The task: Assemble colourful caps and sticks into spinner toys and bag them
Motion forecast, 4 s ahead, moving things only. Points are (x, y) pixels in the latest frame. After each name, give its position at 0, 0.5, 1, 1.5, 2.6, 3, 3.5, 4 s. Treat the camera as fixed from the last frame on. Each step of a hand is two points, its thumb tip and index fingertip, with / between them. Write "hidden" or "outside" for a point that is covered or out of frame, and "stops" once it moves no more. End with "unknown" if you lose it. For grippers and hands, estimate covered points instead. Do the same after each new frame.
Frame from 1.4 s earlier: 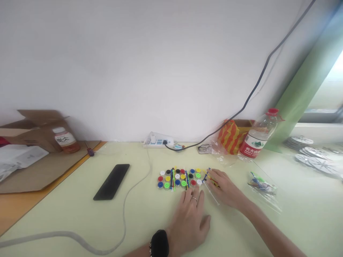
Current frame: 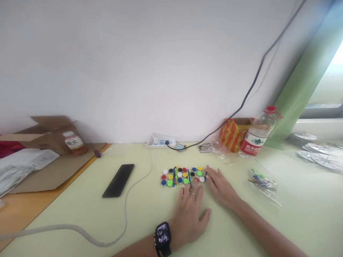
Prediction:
white power strip: (162, 143) (162, 143) (162, 143) (160, 143) (153, 144) (149, 143) (145, 144) (145, 143)
left hand: (209, 213)/(205, 188) (209, 213)/(206, 192) (211, 218)/(215, 214) (211, 221)/(210, 221) (218, 216)/(221, 207) (212, 216)/(215, 211) (215, 218)/(217, 215) (210, 219)/(209, 220)
right hand: (208, 179)/(203, 170) (208, 178)/(204, 172) (184, 147)/(181, 147) (170, 142)/(172, 140) (160, 141)/(164, 137) (156, 143)/(165, 133) (153, 145)/(159, 131) (151, 148)/(149, 137)

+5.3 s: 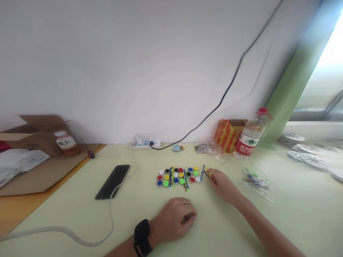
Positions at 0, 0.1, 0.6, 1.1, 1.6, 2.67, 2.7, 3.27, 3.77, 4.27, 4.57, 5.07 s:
clear plastic parts bag: (258, 184) (258, 184) (258, 184) (258, 184) (258, 184) (258, 184) (258, 184) (258, 184) (249, 184) (237, 179) (228, 175) (227, 167)
bunch of coloured sticks: (208, 176) (209, 176) (207, 175) (202, 170) (203, 173) (210, 177) (208, 178) (206, 184) stops
left hand: (191, 217)/(194, 221) (191, 216)/(194, 221) (187, 208)/(190, 212) (186, 202)/(193, 197) (183, 196)/(189, 188) (184, 199)/(190, 194) (184, 199)/(190, 194) (184, 199)/(190, 194) (198, 207)/(204, 204) (211, 181)/(210, 175) (210, 192)/(204, 176) (207, 196)/(205, 177)
right hand: (213, 181)/(206, 175) (212, 181)/(206, 175) (208, 178)/(205, 175) (195, 184)/(191, 172) (202, 179)/(201, 166) (207, 177)/(207, 175) (207, 179)/(206, 177) (212, 173)/(209, 169) (251, 177)/(256, 180) unknown

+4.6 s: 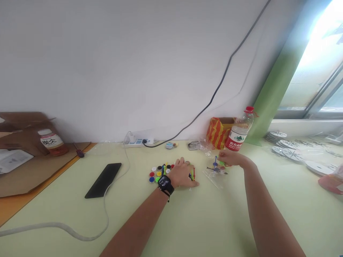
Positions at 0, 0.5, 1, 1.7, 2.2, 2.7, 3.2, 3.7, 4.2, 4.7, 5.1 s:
clear plastic parts bag: (217, 170) (215, 162) (214, 155) (249, 158) (249, 174) stops
blue cap: hidden (211, 162) (209, 165) (209, 165) (206, 161) (203, 158) (197, 163) (199, 172) hidden hidden hidden
green cap: hidden (217, 158) (217, 156) (212, 164) (212, 164) (212, 164) (212, 164) (212, 164) (209, 155) (202, 163) (203, 170)
blue stick: hidden hidden hidden (209, 161) (208, 162) (206, 161) (199, 161) (209, 169) stops
green stick: hidden hidden hidden hidden hidden (217, 166) (213, 160) (209, 156) (206, 152) (204, 157) (211, 162)
left hand: (200, 187)/(195, 172) (197, 191)/(195, 173) (203, 176)/(204, 164) (208, 188)/(213, 178) (209, 185)/(214, 180) (203, 165)/(203, 155) (199, 166)/(202, 167) (201, 174)/(200, 177) (201, 165)/(204, 156) (203, 164)/(208, 163) (203, 173)/(204, 173)
right hand: (219, 160)/(222, 161) (211, 153)/(216, 155) (216, 147)/(216, 149) (253, 150)/(251, 147) (209, 168)/(208, 167) (207, 160)/(201, 155) (201, 164)/(199, 164) (213, 163)/(211, 160) (209, 159)/(208, 157) (205, 163)/(204, 162) (212, 164)/(208, 163)

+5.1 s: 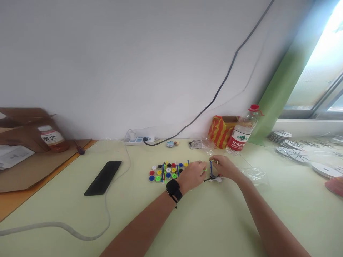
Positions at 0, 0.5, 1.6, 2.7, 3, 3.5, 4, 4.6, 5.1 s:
black cap: (212, 177) (212, 175) (202, 156) (202, 167) (202, 177) (198, 173) hidden hidden hidden
yellow cap: (223, 169) (223, 169) (223, 169) (223, 169) (223, 169) (223, 169) (225, 162) (205, 157) (206, 168)
black stick: (207, 180) (207, 179) (207, 159) (203, 158) (211, 160) (214, 170) stops
yellow stick: hidden hidden hidden hidden hidden hidden (225, 160) (206, 153) (207, 155)
left hand: (205, 172)/(206, 172) (204, 174)/(203, 176) (204, 160)/(207, 157) (203, 171)/(204, 170) (202, 181)/(205, 181) (200, 177)/(203, 172) (203, 171)/(205, 164) (206, 162)/(209, 159) (207, 171)/(207, 171)
right hand: (214, 163)/(210, 162) (214, 179)/(213, 175) (206, 153)/(203, 157) (207, 164)/(205, 164) (213, 165)/(209, 163) (223, 164)/(223, 166) (223, 162)/(225, 163) (206, 157)/(206, 157) (210, 161)/(206, 161)

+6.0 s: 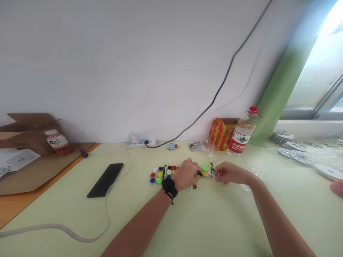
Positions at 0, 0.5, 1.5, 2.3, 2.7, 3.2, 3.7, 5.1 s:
white cap: (219, 178) (205, 167) (187, 206) (202, 189) (202, 184) hidden hidden hidden
red cap: (227, 180) (227, 180) (227, 180) (226, 174) (212, 166) (208, 169) (211, 188) (211, 188)
white stick: (213, 176) (207, 174) (213, 165) hidden hidden hidden hidden hidden
red stick: (226, 179) (226, 179) (226, 179) (220, 174) (209, 163) (207, 156) hidden hidden
left hand: (200, 177)/(202, 174) (202, 170)/(205, 168) (206, 185)/(207, 183) (202, 200)/(202, 194) (209, 182)/(206, 172) (212, 178)/(211, 175) (214, 193)/(210, 190) (218, 199)/(214, 189)
right hand: (218, 181)/(218, 182) (209, 170)/(206, 170) (216, 166)/(214, 167) (226, 179)/(226, 179) (211, 168)/(214, 169) (212, 163)/(209, 162) (210, 166)/(210, 162) (210, 168)/(206, 166)

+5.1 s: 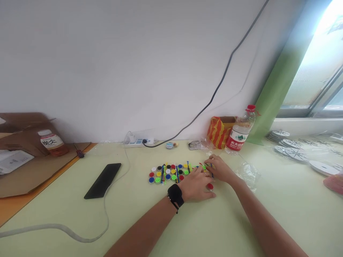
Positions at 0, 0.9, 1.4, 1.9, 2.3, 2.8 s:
left hand: (217, 198)/(213, 188) (217, 200)/(216, 187) (217, 200)/(216, 188) (215, 196)/(214, 187) (211, 188)/(210, 190) (202, 187)/(201, 181)
right hand: (209, 167)/(205, 165) (212, 165)/(213, 166) (218, 164)/(216, 162) (219, 163)/(216, 162) (217, 169)/(216, 169) (208, 171)/(207, 169)

